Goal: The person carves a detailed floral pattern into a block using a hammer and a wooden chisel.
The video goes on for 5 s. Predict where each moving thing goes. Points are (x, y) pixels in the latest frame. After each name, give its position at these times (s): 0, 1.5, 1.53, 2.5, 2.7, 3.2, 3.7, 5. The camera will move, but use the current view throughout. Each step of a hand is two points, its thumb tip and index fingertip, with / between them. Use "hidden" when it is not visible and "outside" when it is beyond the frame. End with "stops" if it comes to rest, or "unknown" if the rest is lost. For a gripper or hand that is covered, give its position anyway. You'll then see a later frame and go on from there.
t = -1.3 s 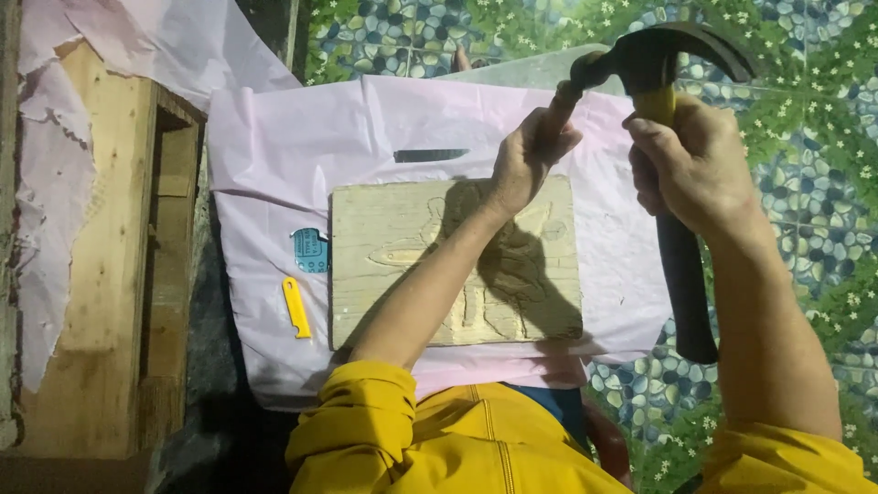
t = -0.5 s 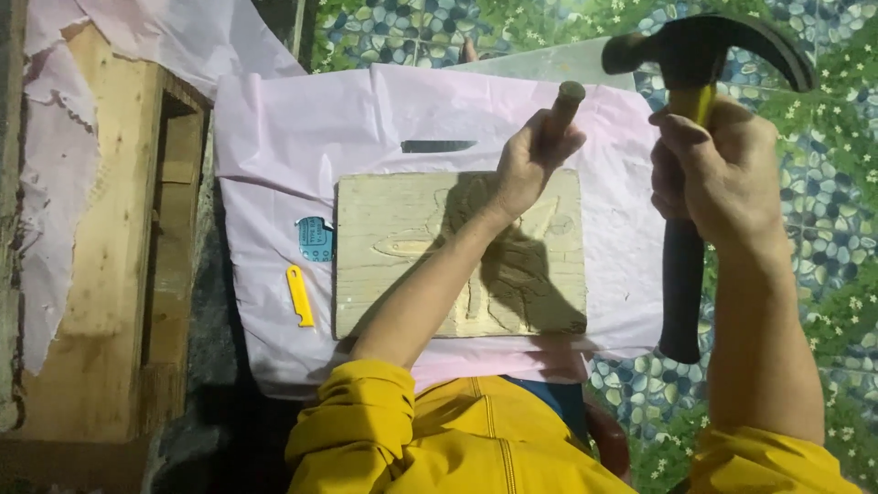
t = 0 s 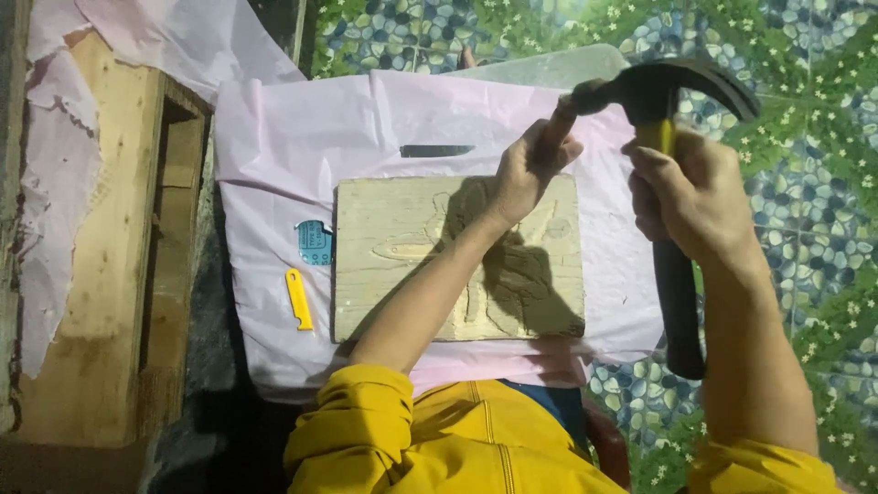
claw hammer with yellow and black handle: (664, 199) (681, 208) (683, 209) (698, 217) (686, 225) (703, 225) (693, 239) (703, 241)
chisel with wooden handle: (547, 143) (568, 155) (568, 155) (573, 154) (576, 158) (581, 158) (587, 164) (590, 165)
left hand: (575, 147)/(572, 144) (596, 162)/(594, 154) (595, 162)/(593, 154) (606, 168)/(606, 152) (610, 171)/(608, 160) (611, 171)/(613, 159) (606, 179)/(616, 163) (616, 177)/(622, 163)
right hand: (644, 150)/(635, 152) (661, 160)/(657, 168) (662, 160)/(658, 166) (688, 168)/(682, 167) (674, 177)/(668, 176) (696, 186)/(686, 175) (689, 188)/(685, 183) (700, 194)/(694, 194)

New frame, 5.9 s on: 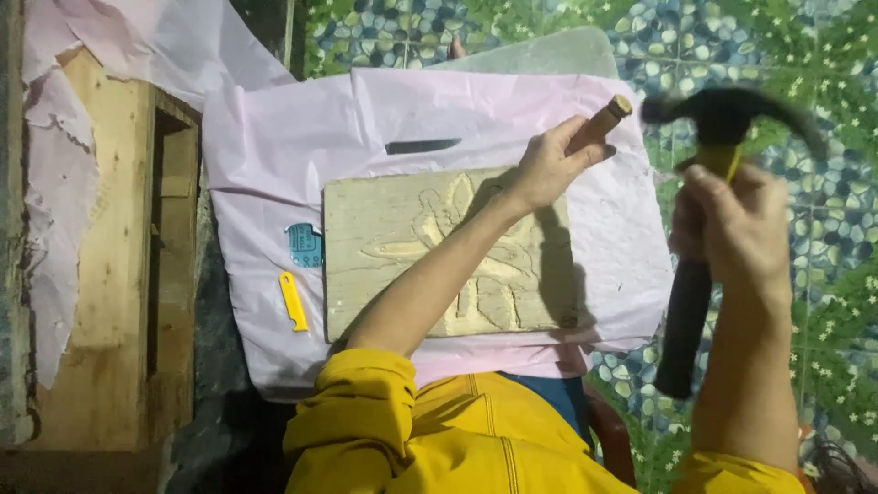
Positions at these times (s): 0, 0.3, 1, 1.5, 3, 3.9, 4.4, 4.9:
claw hammer with yellow and black handle: (702, 226) (692, 227) (706, 214) (699, 227) (726, 219) (708, 224) (736, 214) (720, 222)
chisel with wooden handle: (575, 143) (579, 143) (583, 141) (576, 143) (593, 143) (590, 153) stops
left hand: (600, 156)/(601, 146) (612, 153)/(609, 144) (621, 150)/(614, 142) (607, 150)/(605, 144) (628, 157)/(626, 144) (625, 164)/(621, 147) (631, 163)/(629, 150) (629, 164)/(621, 159)
right hand: (691, 177)/(691, 178) (691, 168)/(684, 168) (699, 159)/(695, 161) (687, 167)/(680, 166) (724, 161)/(716, 162) (697, 168)/(695, 169) (733, 158)/(730, 161) (705, 162)/(707, 166)

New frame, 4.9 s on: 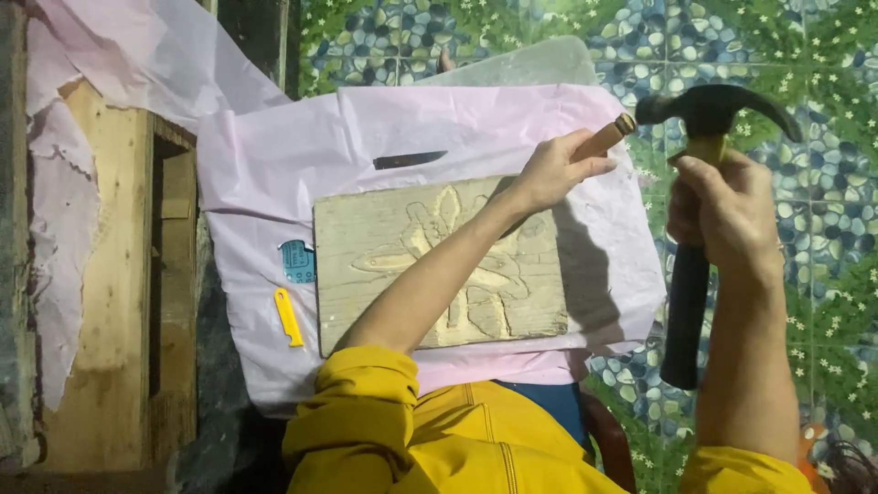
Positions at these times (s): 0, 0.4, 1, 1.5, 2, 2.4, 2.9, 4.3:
claw hammer with yellow and black handle: (697, 220) (677, 220) (575, 162) stops
chisel with wooden handle: (576, 155) (544, 155) (318, 189) (323, 187) (326, 181) (321, 189) stops
thin dark metal carving blade: (409, 161) (409, 161) (409, 161) (408, 160) (444, 123) (486, 221) (503, 216) (486, 199)
left hand: (612, 166)/(605, 161) (582, 162)/(577, 152) (339, 175)/(334, 156) (351, 169)/(335, 163) (353, 165)/(331, 156) (484, 167)/(478, 150) (476, 183)/(473, 181) (442, 195)/(439, 199)
right hand: (685, 162)/(687, 166) (679, 156)/(670, 159) (554, 137)/(567, 134) (430, 161)/(433, 151) (446, 131)/(454, 125) (492, 220)/(491, 217) (497, 220)/(505, 213) (487, 206)/(484, 205)

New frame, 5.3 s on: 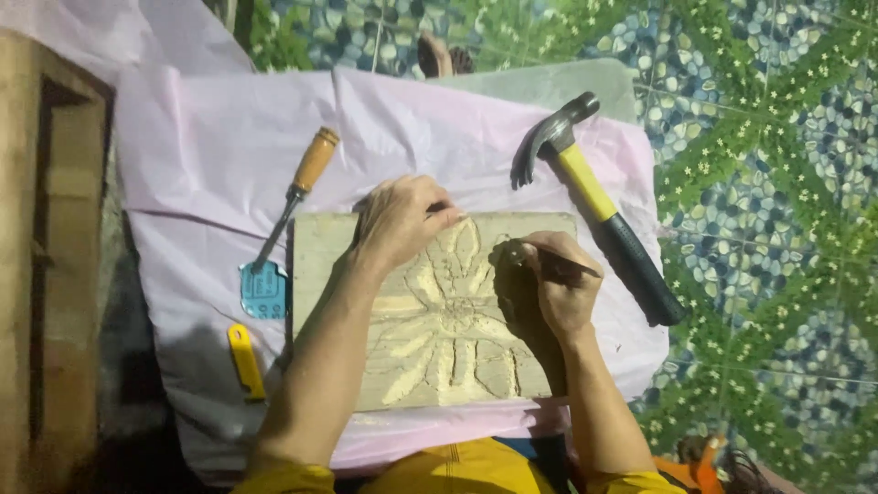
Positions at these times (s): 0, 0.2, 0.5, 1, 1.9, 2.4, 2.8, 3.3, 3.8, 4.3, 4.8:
thin dark metal carving blade: (560, 258) (555, 253) (560, 245) (566, 235) (565, 239) (553, 254) (555, 263) (553, 235) (554, 236) (534, 251) (537, 246)
right hand: (522, 245)/(521, 246) (520, 243)/(519, 243) (519, 236)/(521, 235) (526, 230)/(526, 235) (524, 233)/(526, 233) (516, 243)/(521, 243) (512, 254)/(518, 252) (516, 228)/(519, 227) (519, 226)/(523, 223) (499, 245)/(500, 245) (504, 239)/(507, 238)

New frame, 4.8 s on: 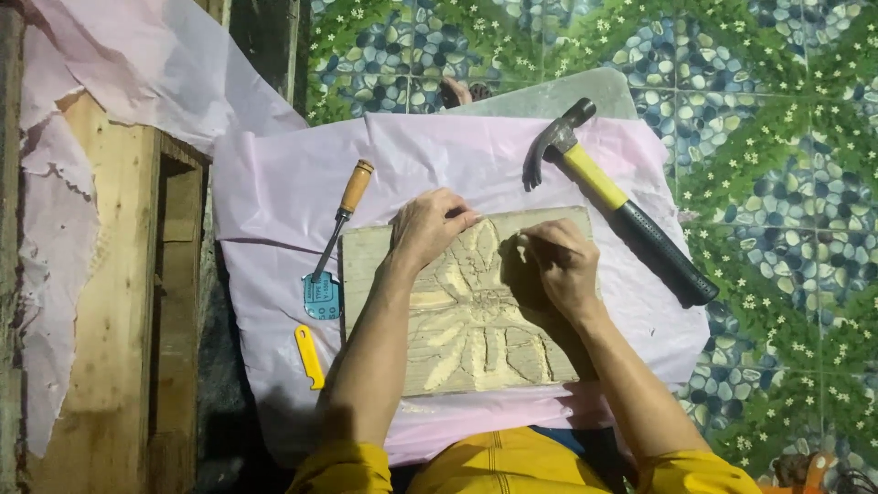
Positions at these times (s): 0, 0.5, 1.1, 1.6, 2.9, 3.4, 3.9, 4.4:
thin dark metal carving blade: (549, 243) (562, 243) (541, 246) (544, 246) (554, 245) (519, 257) (509, 261) (519, 256)
right hand: (518, 240)/(521, 239) (525, 240)/(525, 240) (519, 240)/(516, 238) (516, 242)/(515, 241) (526, 238)/(521, 237) (506, 250)/(503, 249) stops

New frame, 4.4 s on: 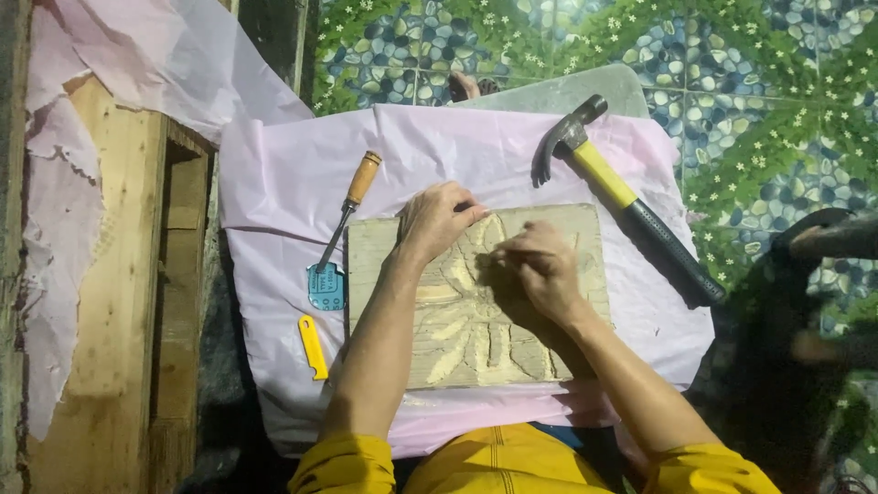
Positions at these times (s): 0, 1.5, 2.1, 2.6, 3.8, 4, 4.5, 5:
thin dark metal carving blade: (524, 252) (567, 225) (568, 227) (576, 230) (571, 231) (581, 231) (576, 234) (572, 228)
right hand: (506, 248)/(503, 247) (536, 223)/(537, 224) (544, 220)/(540, 223) (545, 225)/(544, 226) (540, 227)/(538, 228) (545, 231)/(542, 237) (545, 231)/(543, 235) (538, 225)/(537, 224)

